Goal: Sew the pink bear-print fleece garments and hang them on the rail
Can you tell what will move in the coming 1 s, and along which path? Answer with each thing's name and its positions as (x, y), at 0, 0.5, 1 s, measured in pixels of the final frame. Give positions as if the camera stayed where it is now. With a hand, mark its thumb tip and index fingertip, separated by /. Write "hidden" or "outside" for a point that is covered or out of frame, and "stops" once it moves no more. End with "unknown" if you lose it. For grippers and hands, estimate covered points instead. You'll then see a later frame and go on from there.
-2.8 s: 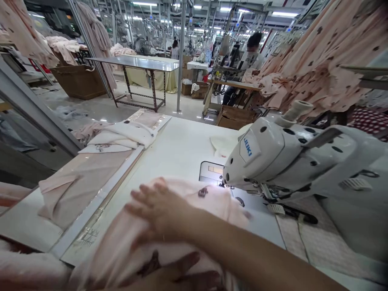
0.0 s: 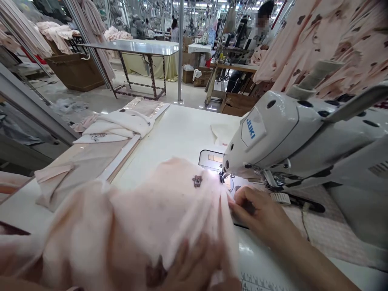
pink bear-print fleece garment: (161, 226) (170, 239) (174, 242)
left hand: (213, 273)/(228, 259) (218, 216)/(220, 195) (224, 218)/(222, 195)
right hand: (230, 198)/(238, 205) (243, 197)/(240, 194) (227, 228)/(224, 200)

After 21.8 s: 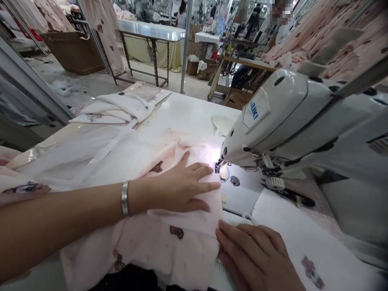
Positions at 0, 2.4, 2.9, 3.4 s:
pink bear-print fleece garment: (161, 214) (150, 223) outside outside
left hand: (209, 208)/(220, 185) (179, 145)/(193, 146) (140, 208)/(176, 215) (132, 208)/(144, 205)
right hand: (226, 248)/(215, 233) (219, 234)/(225, 220) unknown

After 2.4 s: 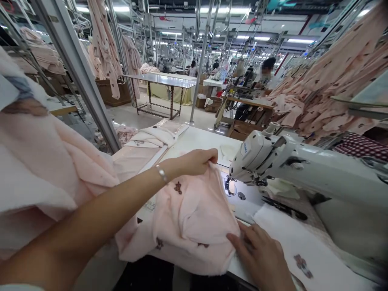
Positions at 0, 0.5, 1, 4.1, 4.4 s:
pink bear-print fleece garment: (182, 218) (188, 237) (208, 251) (194, 223) (191, 217)
left hand: (203, 165)/(212, 166) (199, 187)/(207, 202) (201, 182)/(197, 188) (231, 211)/(232, 193) (229, 198)/(225, 194)

